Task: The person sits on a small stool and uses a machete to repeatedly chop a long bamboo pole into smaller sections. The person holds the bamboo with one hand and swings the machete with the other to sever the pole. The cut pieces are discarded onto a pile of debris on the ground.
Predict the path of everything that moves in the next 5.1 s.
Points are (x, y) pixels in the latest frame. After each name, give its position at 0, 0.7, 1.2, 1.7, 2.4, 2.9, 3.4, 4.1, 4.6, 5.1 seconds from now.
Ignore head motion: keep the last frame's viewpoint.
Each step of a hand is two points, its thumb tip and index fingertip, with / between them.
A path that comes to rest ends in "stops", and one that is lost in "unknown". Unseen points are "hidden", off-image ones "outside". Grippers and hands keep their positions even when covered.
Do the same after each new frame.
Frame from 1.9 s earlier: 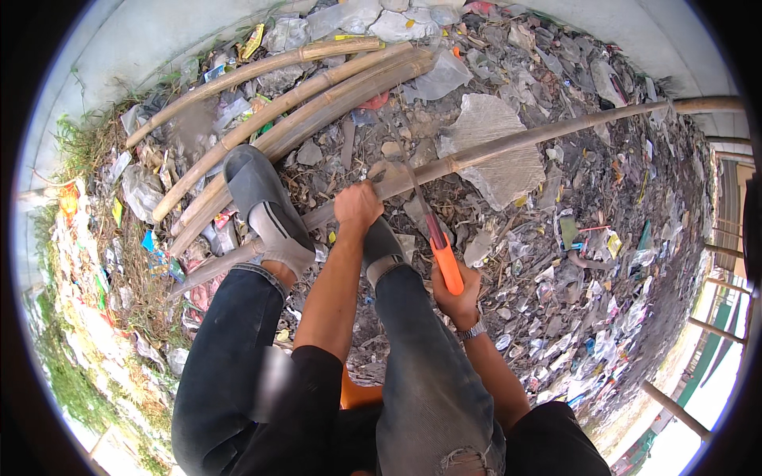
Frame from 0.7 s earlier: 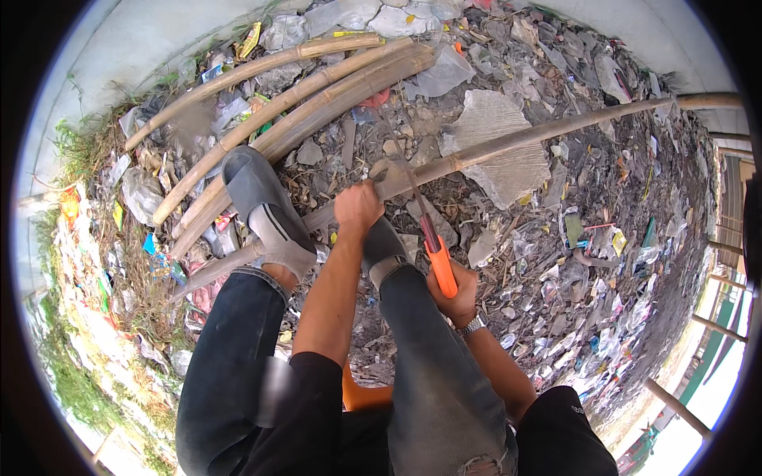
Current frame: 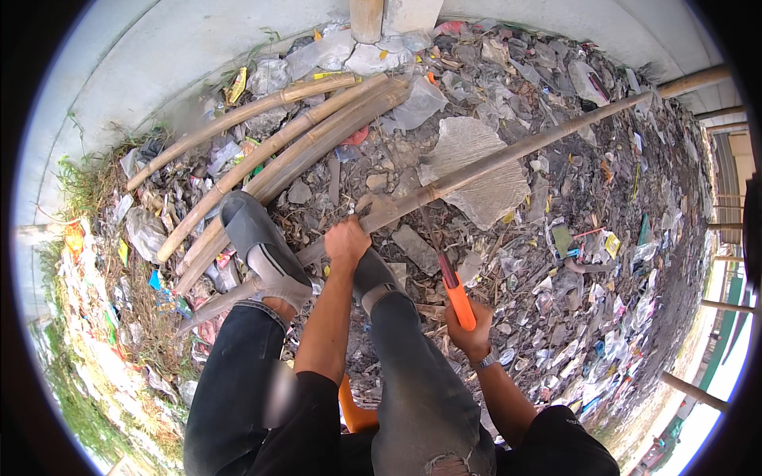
hand saw with orange handle: (448, 271) (446, 307) (447, 268) (442, 289) (452, 304) (445, 240) (567, 97) (464, 258) (458, 254) (466, 254)
long bamboo pole: (419, 199) (413, 199) (406, 198) (408, 196) (404, 185) (399, 187) (411, 190) (416, 206) (407, 197) (410, 195)
left hand: (360, 230)/(352, 223) (358, 230)/(351, 224) (357, 227)/(350, 221) (357, 223)/(351, 220) (357, 218)/(347, 213) (355, 221)/(346, 217) (361, 227)/(353, 218) (383, 235)/(368, 223) (375, 228)/(368, 205) (372, 224)/(362, 209)
right hand: (449, 303)/(452, 306) (449, 338)/(451, 340) (453, 316)/(456, 311) (447, 326)/(454, 331) (456, 341)/(463, 345) (488, 299)/(491, 257) (633, 220)/(616, 152) (480, 305)/(488, 307) (473, 303)/(478, 304) (474, 304)/(481, 303)

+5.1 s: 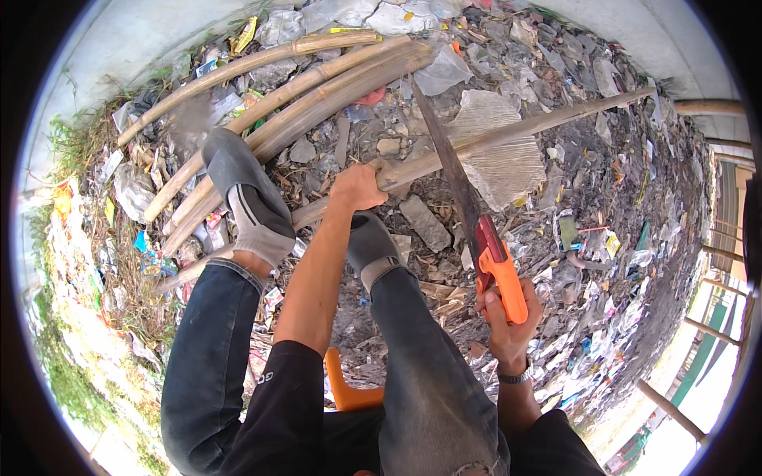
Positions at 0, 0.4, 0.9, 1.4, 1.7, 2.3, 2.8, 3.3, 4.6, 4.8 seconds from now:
hand saw with orange handle: (486, 236) (467, 264) (460, 282) (437, 230) (476, 324) (454, 289) (447, 276) (442, 263) (454, 317) (439, 277)
left hand: (380, 191)/(371, 174) (388, 199)/(375, 186) (386, 197)/(377, 184) (376, 194)/(371, 188) (376, 194)/(367, 187) (379, 197)/(369, 188) (378, 195)/(368, 189) (382, 201)/(371, 193) (376, 201)/(365, 195) (381, 196)/(366, 189)
right hand: (488, 291)/(496, 290) (471, 315)/(478, 316) (461, 334)/(476, 340) (446, 265)/(450, 272) (478, 361)/(478, 357) (454, 321)/(455, 318) (450, 308)/(453, 312) (443, 296)/(450, 300) (454, 347)/(457, 346) (442, 316)/(449, 318)

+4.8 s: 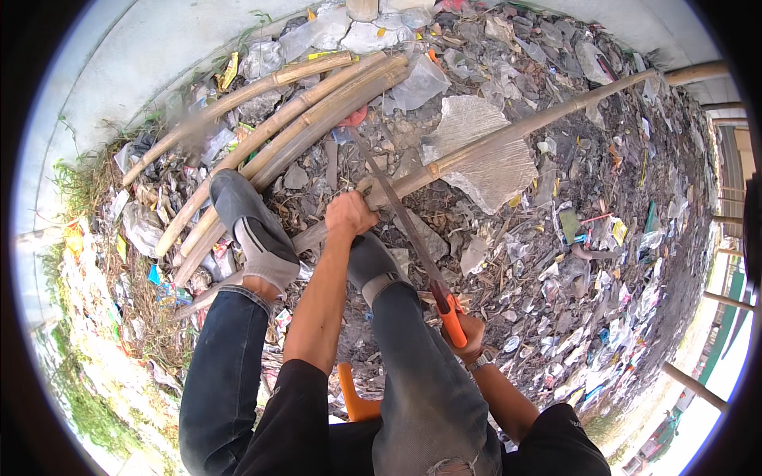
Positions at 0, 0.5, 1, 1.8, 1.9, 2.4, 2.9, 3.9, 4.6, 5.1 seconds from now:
hand saw with orange handle: (436, 286) (465, 247) (532, 199) (454, 268) (453, 268) (440, 250) (438, 269) (388, 211) (457, 299) (455, 301)
long bamboo pole: (412, 182) (408, 187) (402, 180) (405, 173) (404, 173) (404, 175) (404, 174) (403, 176) (394, 174) (396, 173)
left hand: (371, 213)/(357, 208) (369, 217)/(354, 207) (362, 213)/(353, 200) (373, 204)/(352, 194) (371, 206)/(351, 198) (369, 206)/(353, 200) (368, 208)/(354, 199) (368, 207)/(354, 198) (359, 205)/(345, 197) (359, 212)/(345, 201)
right hand: (444, 324)/(450, 325) (493, 317)/(500, 299) (551, 280)/(556, 266) (463, 317)/(477, 317) (465, 317)/(477, 318) (455, 299)/(456, 293) (443, 303)/(451, 306) (401, 254)/(409, 254) (466, 334)/(465, 326) (459, 331)/(461, 330)

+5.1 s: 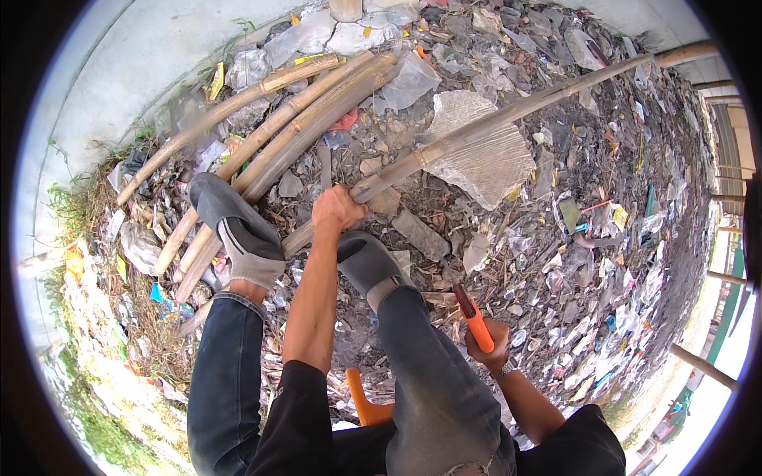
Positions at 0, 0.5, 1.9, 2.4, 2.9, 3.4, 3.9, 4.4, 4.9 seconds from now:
hand saw with orange handle: (462, 300) (449, 296) (472, 285) (444, 295) (438, 299) (457, 298) (521, 292) (526, 295) (509, 334)
long bamboo pole: (395, 173) (394, 168) (405, 190) (407, 186) (405, 190) (408, 196) (421, 201) (429, 313) (429, 313)
left hand: (359, 215)/(345, 204) (359, 206)/(343, 199) (370, 224)/(357, 210) (374, 219)/(356, 211) (376, 219)/(358, 209) (378, 226)/(366, 204) (353, 242)/(346, 214) (300, 337)/(272, 318) (320, 342)/(299, 318)
right hand: (467, 330)/(469, 329) (452, 334)/(457, 333) (480, 327)/(486, 329) (446, 330)/(453, 333) (438, 333)/(445, 333) (455, 333)/(462, 335) (509, 334)/(512, 338) (512, 340)/(511, 342) (503, 366)/(507, 365)

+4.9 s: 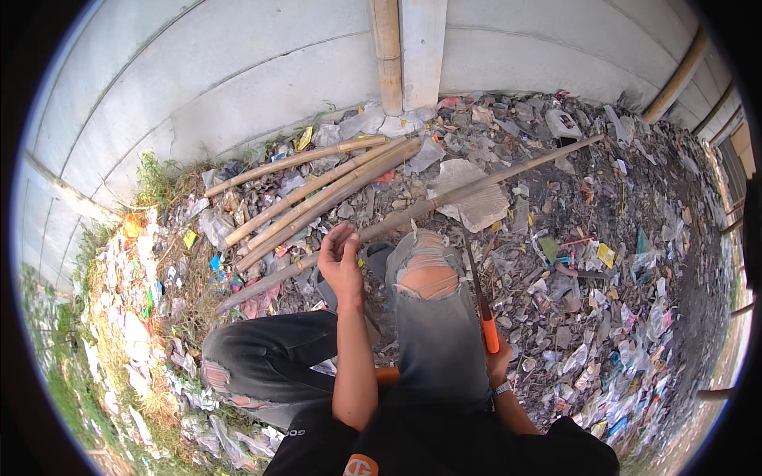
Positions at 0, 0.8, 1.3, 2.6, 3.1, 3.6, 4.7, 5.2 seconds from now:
hand saw with orange handle: (483, 307) (439, 273) (432, 268) (432, 272) (431, 269) (422, 247) (438, 288) (431, 272)
long bamboo pole: (407, 214) (420, 222) (420, 229) (422, 234) (425, 238) (429, 238) (429, 250) (434, 243)
left hand: (352, 236)/(345, 225) (389, 241)/(380, 240) (385, 244)/(380, 243) (383, 245)/(381, 246) (385, 248)/(382, 247) (388, 247)/(385, 246) (387, 254)/(384, 253) (392, 251)/(390, 251)
right hand: (482, 336)/(486, 339) (441, 300)/(445, 302) (434, 291)/(436, 290) (433, 297)/(438, 300) (430, 292)/(434, 292) (424, 272)/(426, 274) (436, 303)/(439, 306) (433, 300)/(436, 301)

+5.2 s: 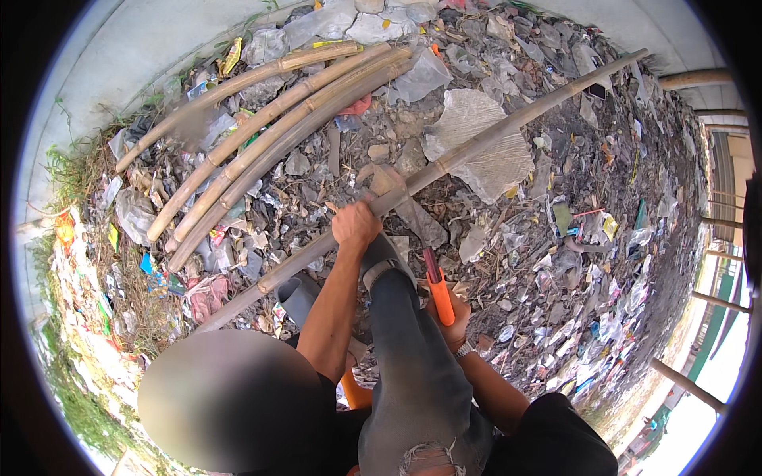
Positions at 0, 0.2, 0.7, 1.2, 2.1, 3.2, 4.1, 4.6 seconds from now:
hand saw with orange handle: (431, 264) (436, 285) (488, 327) (479, 342) (540, 389) hidden hidden hidden
long bamboo pole: (417, 182) (411, 176) (483, 95) stops
short grey bamboo section: hidden hidden (305, 244) (264, 145) (270, 203) stops
smartphone with pink case: (598, 90) (598, 90) (598, 90) (598, 90) (598, 90) (598, 90) (598, 73) (593, 71)
left hand: (371, 218)/(366, 216) (365, 214)/(357, 212) (349, 199)/(334, 195) (342, 88)/(314, 55) (341, 222)/(322, 209) (500, 141)/(491, 125) (498, 148)/(489, 134) (495, 149)/(484, 133)
right hand: (435, 307)/(439, 308) (436, 321)/(440, 319) (486, 355)/(490, 353) (481, 385)/(489, 384) (523, 408)/(527, 412) (582, 109)/(594, 117) (598, 76)/(597, 78) (569, 87)/(590, 99)

